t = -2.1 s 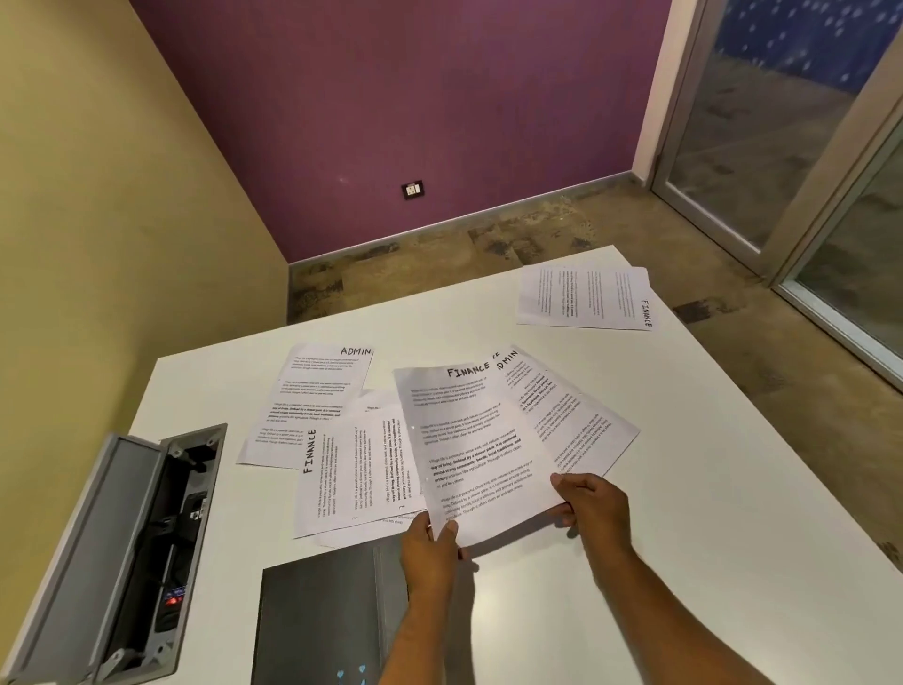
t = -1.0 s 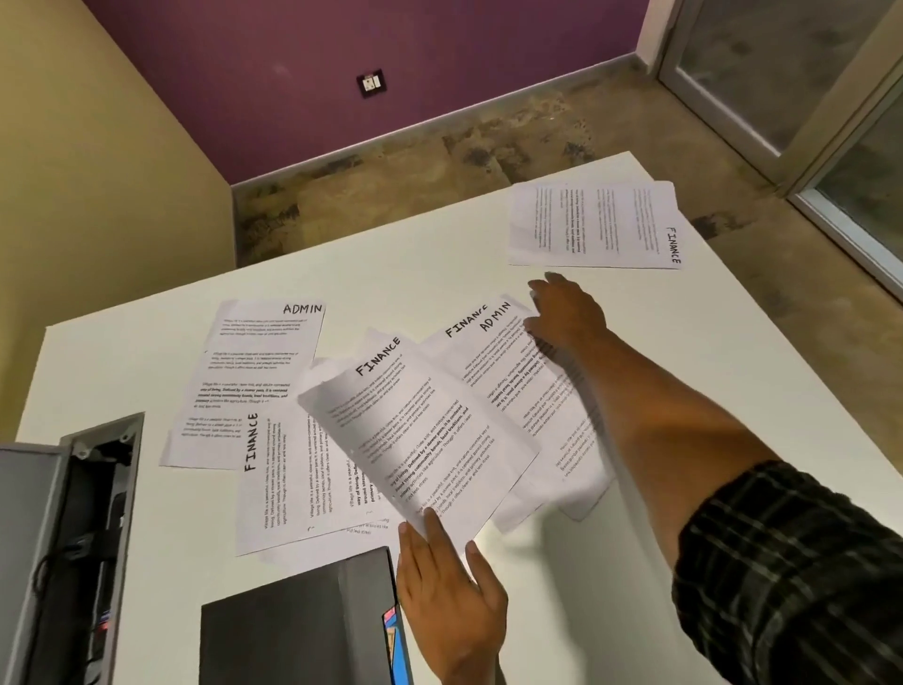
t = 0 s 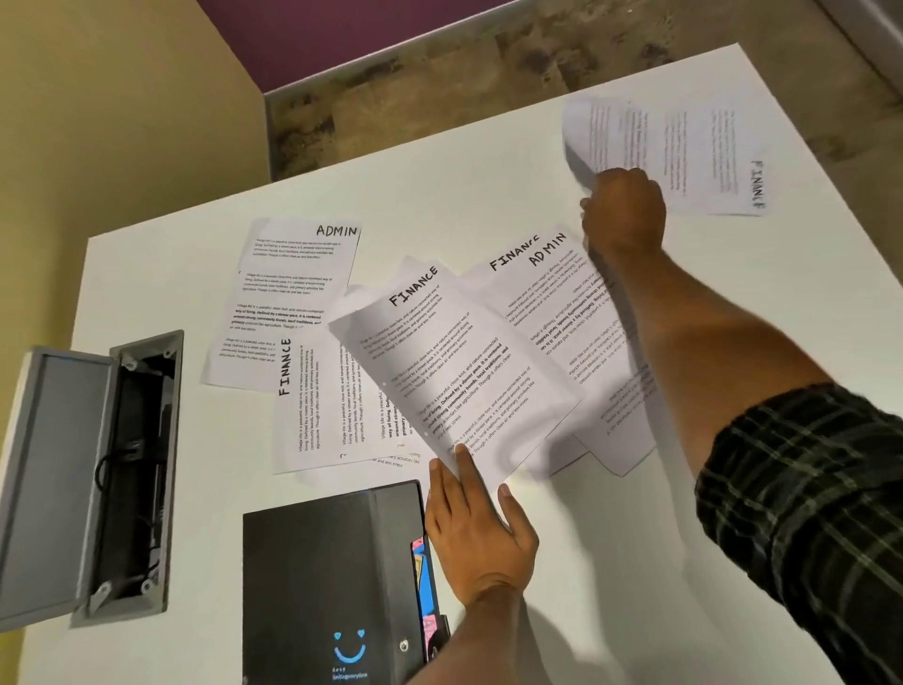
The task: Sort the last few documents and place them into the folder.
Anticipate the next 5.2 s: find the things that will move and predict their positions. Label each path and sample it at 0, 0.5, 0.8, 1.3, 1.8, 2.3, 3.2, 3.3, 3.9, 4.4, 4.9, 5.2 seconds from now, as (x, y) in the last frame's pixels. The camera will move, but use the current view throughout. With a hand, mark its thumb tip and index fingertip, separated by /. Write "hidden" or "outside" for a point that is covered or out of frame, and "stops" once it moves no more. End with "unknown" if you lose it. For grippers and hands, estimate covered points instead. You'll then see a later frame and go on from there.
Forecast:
FINANCE sheet: (454, 379) (424, 382) (418, 389) (417, 403) (362, 421) (342, 423) (375, 403) (389, 403) (395, 397) (401, 393) (387, 449) (363, 474)
FINANCE sheet: (666, 158) (512, 313) (506, 309) (498, 308) (465, 358) (426, 400) (425, 353) (435, 342) (429, 335) (431, 334) (403, 379) (368, 401)
FINANCE sheet: (336, 403) (336, 403) (336, 403) (336, 403) (336, 403) (336, 403) (336, 403) (336, 403) (343, 396) (318, 397) (290, 392) (243, 416)
left hand: (503, 493)/(461, 452) (504, 491)/(462, 450) (504, 489)/(461, 449) (500, 490)/(453, 455) (411, 485)/(399, 462) (406, 475)/(382, 452) (353, 415)/(346, 410) (309, 416)/(299, 418) (320, 438)/(284, 450) (256, 412)/(255, 409) (364, 402)/(340, 406) (336, 435)/(314, 439)
right hand: (601, 204)/(603, 201) (568, 368)/(561, 348) (539, 372)/(557, 345) (543, 374)/(567, 330) (566, 380)/(555, 344) (529, 385)/(525, 356) (500, 416)/(481, 390) (499, 414)/(482, 393) (499, 413)/(480, 395) (502, 415)/(478, 389) (499, 417)/(460, 393) (495, 399)/(502, 354)

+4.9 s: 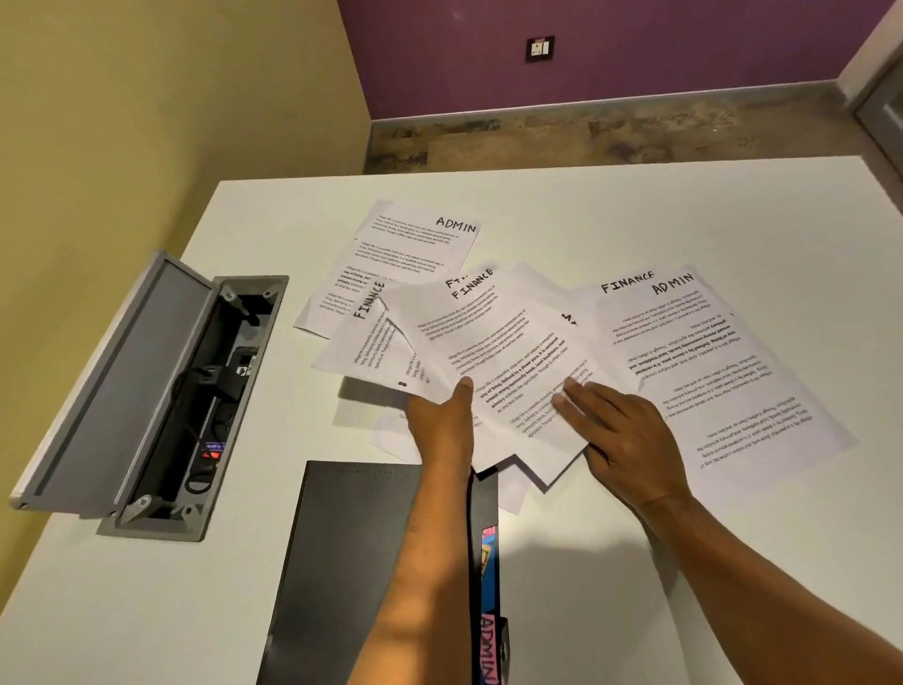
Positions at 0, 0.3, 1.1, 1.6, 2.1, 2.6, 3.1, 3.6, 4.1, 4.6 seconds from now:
FINANCE sheet: (477, 431) (448, 449) (432, 401) (430, 403) (427, 396) hidden hidden hidden hidden hidden
FINANCE sheet: (505, 367) (474, 376) (490, 378) (494, 381) (494, 382) (494, 408) (526, 475) (546, 603) outside outside
FINANCE sheet: (388, 353) (344, 361) (373, 367) (370, 365) (373, 363) (341, 351) (350, 401) (379, 451) (348, 471) (394, 540)
FINANCE sheet: (600, 304) (600, 304) (600, 304) (600, 304) (655, 348) (680, 386) (743, 393) (557, 460) (568, 497) (597, 566)
left hand: (472, 375)/(436, 378) (434, 401)/(405, 403) (454, 408)/(434, 429) (454, 411)/(434, 429) (452, 411)/(438, 428) (433, 422)/(415, 428) (448, 509)/(422, 475) (477, 543)/(474, 486) (483, 562)/(467, 503) (408, 502)/(475, 508)
right hand: (598, 427)/(566, 392) (599, 408)/(615, 365) (606, 407)/(631, 374) (623, 423)/(633, 378) (651, 444)/(652, 427) (687, 474)/(685, 470) (816, 494)/(795, 456) (538, 603)/(531, 505) (693, 479)/(730, 447) (684, 536)/(664, 472)

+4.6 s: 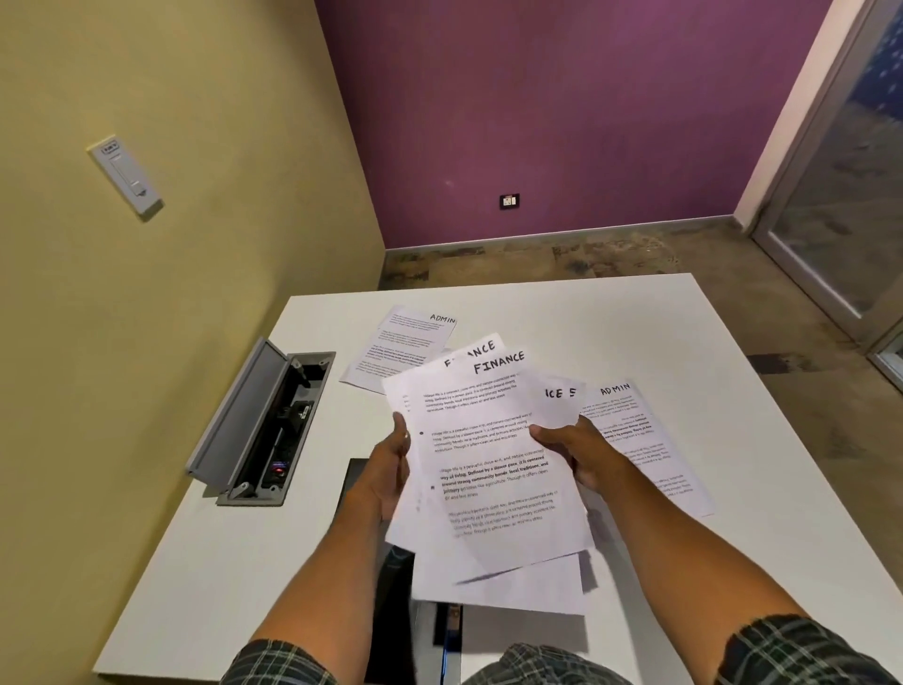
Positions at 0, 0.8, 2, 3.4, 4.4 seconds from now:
FINANCE sheet: (501, 466) (493, 399) (523, 440) (539, 441) (534, 427)
left hand: (410, 419)/(441, 432) (470, 405)/(459, 383) (501, 463)/(498, 446) (499, 485)/(496, 466) (479, 471)/(485, 464)
right hand: (530, 437)/(530, 420) (520, 398)/(531, 368) (540, 441)/(539, 418) (567, 451)/(575, 431) (566, 452)/(568, 438)

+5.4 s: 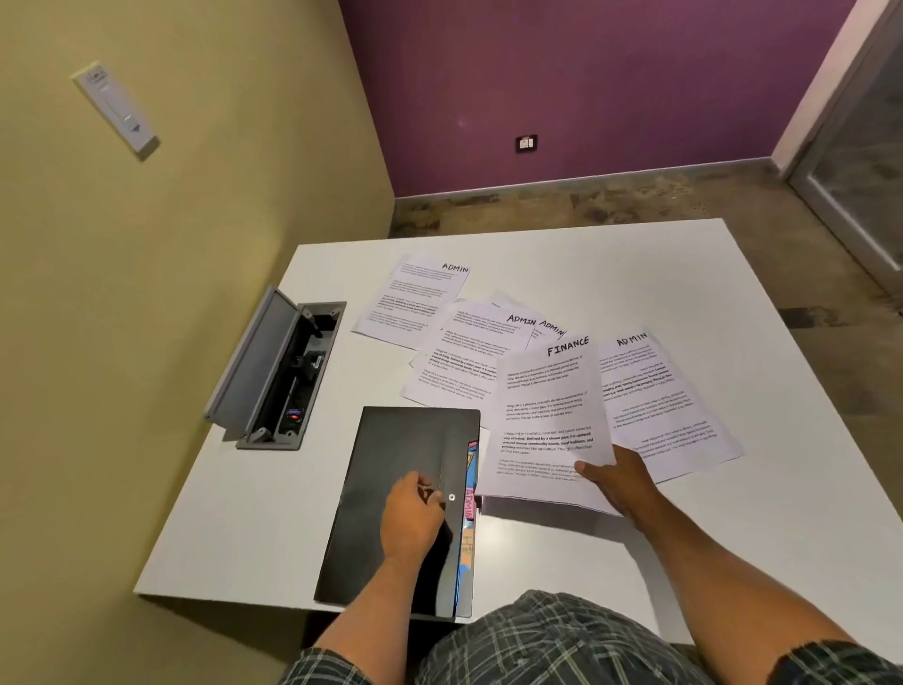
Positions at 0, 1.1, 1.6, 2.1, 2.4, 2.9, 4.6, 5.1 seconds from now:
FINANCE sheet: (550, 427) (548, 433) (551, 440) (544, 402) (491, 395) (456, 416) (445, 426) (470, 442)
black expanding folder: (402, 508) (387, 498) (386, 489) (386, 487) (388, 484) (392, 479) (446, 455) (459, 453)
left hand: (439, 495)/(432, 491) (437, 506)/(427, 471) (451, 506)/(407, 459) (438, 501)/(408, 459) (434, 491)/(409, 451) (437, 489)/(404, 443) (450, 428)/(424, 410) (477, 445)/(438, 417)
right hand: (577, 471)/(578, 450) (580, 477)/(582, 453) (581, 482)/(584, 457) (565, 443)/(572, 423) (525, 429)/(529, 411) (493, 447)/(488, 433) (436, 422)/(447, 423) (494, 396)/(499, 393)

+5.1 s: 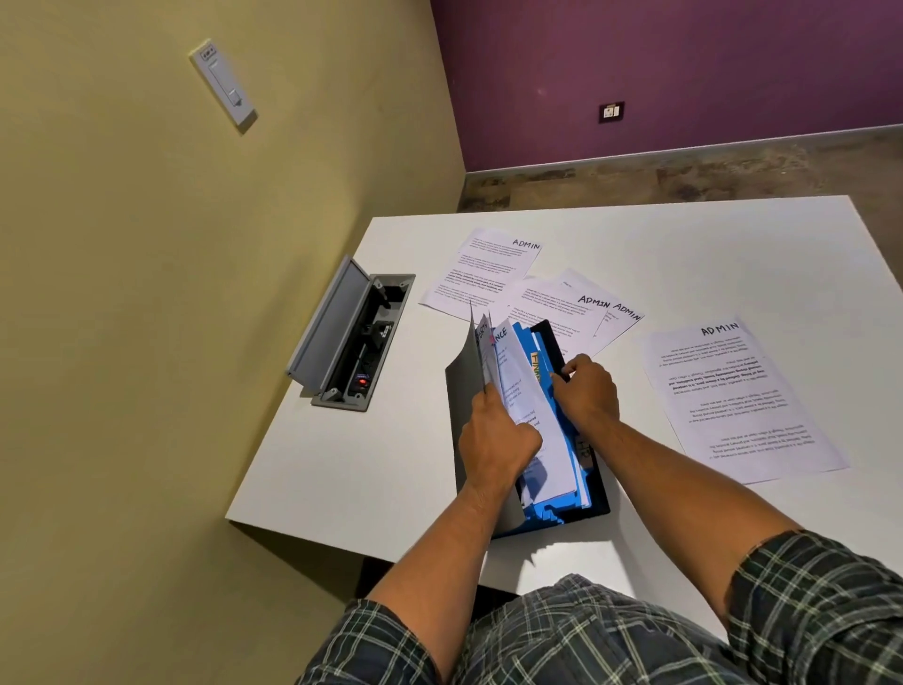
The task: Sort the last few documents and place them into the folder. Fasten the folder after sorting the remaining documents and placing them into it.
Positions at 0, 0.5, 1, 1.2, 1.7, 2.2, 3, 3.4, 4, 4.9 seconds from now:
black expanding folder: (522, 428) (523, 432) (521, 427) (520, 426) (533, 430) (539, 432) (524, 442) (492, 455) (470, 477) (488, 467)
pair of ADMIN sheets: (562, 314) (562, 314) (562, 314) (562, 314) (562, 314) (562, 314) (562, 314) (562, 314) (562, 314) (530, 274)
left hand: (540, 422)/(503, 391) (542, 423)/(503, 391) (533, 410)/(495, 383) (534, 408)/(495, 381) (549, 424)/(511, 391) (557, 427)/(519, 391) (551, 447)/(518, 405) (545, 471)/(511, 430) (538, 493)/(519, 465) (522, 357)/(484, 338)
right hand: (561, 375)/(566, 374) (556, 379)/(562, 361) (532, 396)/(546, 413) (528, 404)/(548, 419) (542, 366)/(562, 381) (561, 385)/(569, 393) (560, 413)/(567, 410) (582, 433)/(581, 408) (600, 443)/(599, 436) (589, 348)/(615, 335)

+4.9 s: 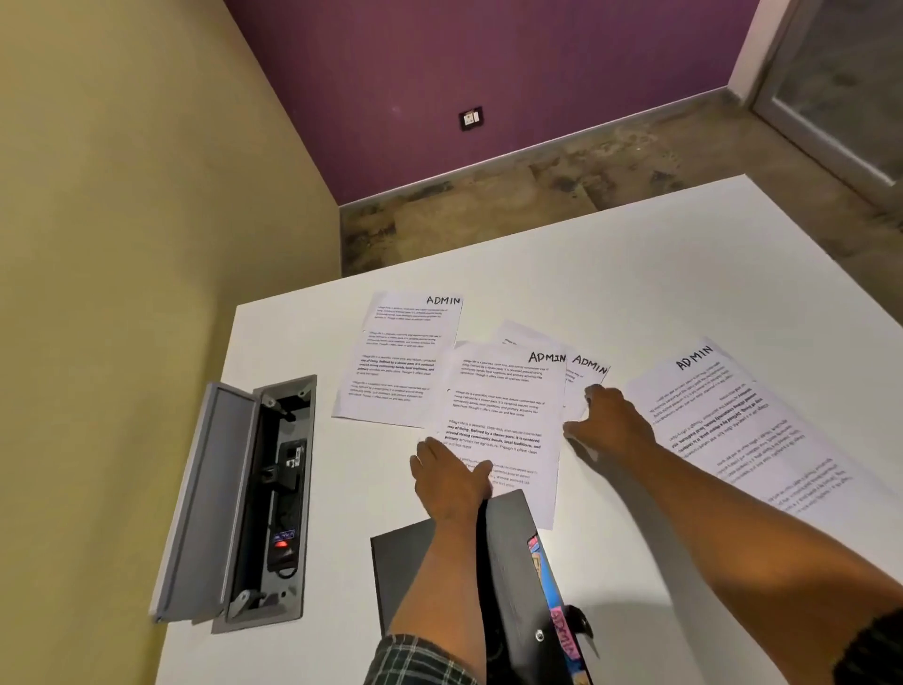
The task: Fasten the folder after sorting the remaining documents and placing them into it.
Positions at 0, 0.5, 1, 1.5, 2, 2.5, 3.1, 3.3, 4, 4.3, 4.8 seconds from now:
ADMIN sheet: (401, 357) (401, 357) (401, 357) (401, 357) (408, 356) (414, 359) (410, 335) (466, 377) (543, 424) (579, 435) (573, 500)
pair of ADMIN sheets: (502, 421) (489, 402) (487, 370) (493, 357) (503, 363) (500, 364) (534, 398) (589, 424) (811, 679) outside outside
left hand: (490, 463)/(432, 447) (481, 451)/(435, 437) (448, 419)/(437, 417) (451, 392)/(445, 403) (388, 396)/(362, 390) (394, 405)/(357, 386) (391, 404)/(382, 394) (445, 448)/(437, 441) (544, 516)/(527, 486) (560, 564)/(546, 527) (538, 573)/(543, 560)
right hand: (570, 431)/(590, 401) (553, 444)/(585, 404) (539, 423)/(582, 397) (542, 415)/(552, 410) (559, 421)/(576, 428) (556, 425)/(573, 431) (561, 429)/(566, 418) (570, 442)/(567, 426) (646, 458)/(631, 451) (667, 474)/(655, 447) (651, 548)/(629, 501)

